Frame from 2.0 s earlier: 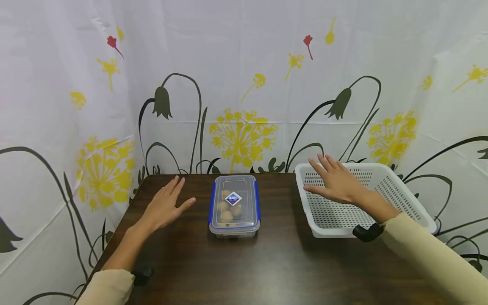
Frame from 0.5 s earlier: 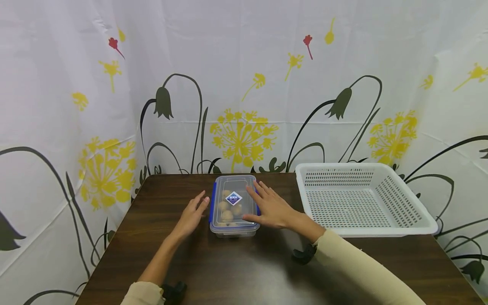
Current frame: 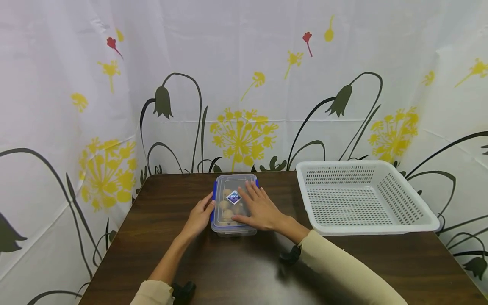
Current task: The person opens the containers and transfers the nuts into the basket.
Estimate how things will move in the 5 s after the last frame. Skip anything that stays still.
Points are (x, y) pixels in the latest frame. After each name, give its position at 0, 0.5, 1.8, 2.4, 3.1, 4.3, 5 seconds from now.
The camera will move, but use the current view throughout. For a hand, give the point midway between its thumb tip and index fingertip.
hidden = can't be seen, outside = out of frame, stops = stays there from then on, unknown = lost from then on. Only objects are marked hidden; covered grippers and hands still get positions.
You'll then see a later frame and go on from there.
left hand: (205, 196) (204, 195) (205, 195) (203, 196) (202, 196) (234, 200) (234, 201)
right hand: (227, 201) (224, 203) (225, 203) (225, 203) (232, 198) (248, 195) (250, 194)

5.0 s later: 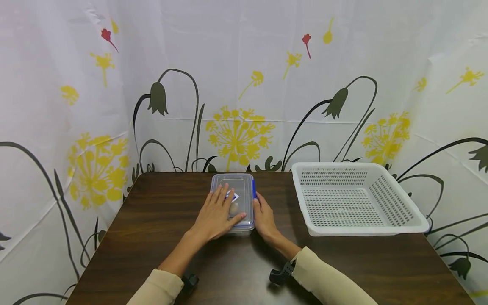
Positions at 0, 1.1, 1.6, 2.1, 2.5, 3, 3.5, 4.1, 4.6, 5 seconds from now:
clear plastic lid with blue rim: (233, 200) (233, 200) (233, 200) (233, 200) (230, 200) (231, 200) (232, 197) (232, 186) (232, 178) (232, 169)
left hand: (229, 201) (230, 200) (226, 198) (206, 183) (207, 184) (207, 185) (206, 180) (204, 168) (202, 158) (198, 150)
right hand: (245, 194) (249, 197) (248, 192) (242, 186) (238, 186) (237, 186) (239, 181) (239, 171) (243, 162) (239, 156)

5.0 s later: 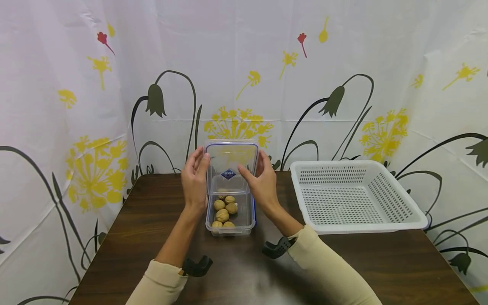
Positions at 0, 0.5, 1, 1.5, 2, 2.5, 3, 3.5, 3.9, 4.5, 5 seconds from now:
clear plastic lid with blue rim: (230, 169) (232, 170) (228, 173) (223, 179) (212, 184) (198, 188) (182, 196) (169, 207) (168, 218) (170, 223) (170, 222)
left hand: (197, 151) (203, 161) (199, 159) (196, 161) (189, 171) (174, 175) (157, 181) (145, 191) (144, 201) (150, 206) (150, 206)
right hand: (238, 156) (245, 155) (243, 159) (232, 170) (218, 180) (202, 190) (184, 202) (171, 217) (170, 228) (172, 231) (171, 232)

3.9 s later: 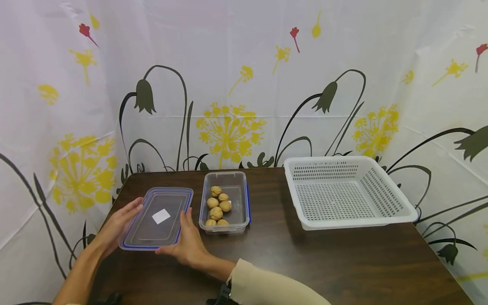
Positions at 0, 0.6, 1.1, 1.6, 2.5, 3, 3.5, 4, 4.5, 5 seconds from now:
left hand: (135, 201) (141, 205) (141, 205) (138, 198) (162, 192) (186, 201) (199, 206) (201, 206) unknown
right hand: (162, 228) (164, 231) (164, 232) (159, 229) (188, 209) (210, 211) (217, 219) stops

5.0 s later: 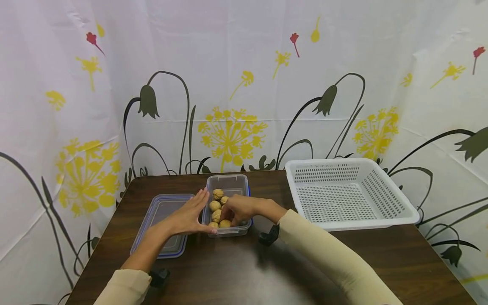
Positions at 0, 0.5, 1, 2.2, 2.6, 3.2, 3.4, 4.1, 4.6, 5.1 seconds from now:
walnut: (225, 224) (229, 213) (240, 199) (284, 173) (299, 173) (302, 183) (302, 186) stops
right hand: (218, 223) (221, 212) (231, 199) (275, 173) (289, 173) (294, 185) (294, 188) (295, 183) (295, 174) (282, 170)

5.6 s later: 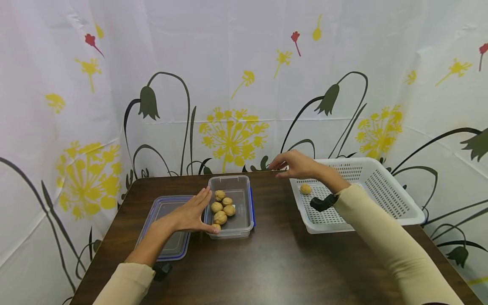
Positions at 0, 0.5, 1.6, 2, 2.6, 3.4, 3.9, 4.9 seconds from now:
walnut: (230, 210) (230, 210) (230, 210) (230, 210) (228, 211) (229, 209) (236, 201) (254, 186)
right hand: (264, 173) (242, 182) (224, 204) (223, 208) (221, 212) (221, 210) (227, 202) (246, 186)

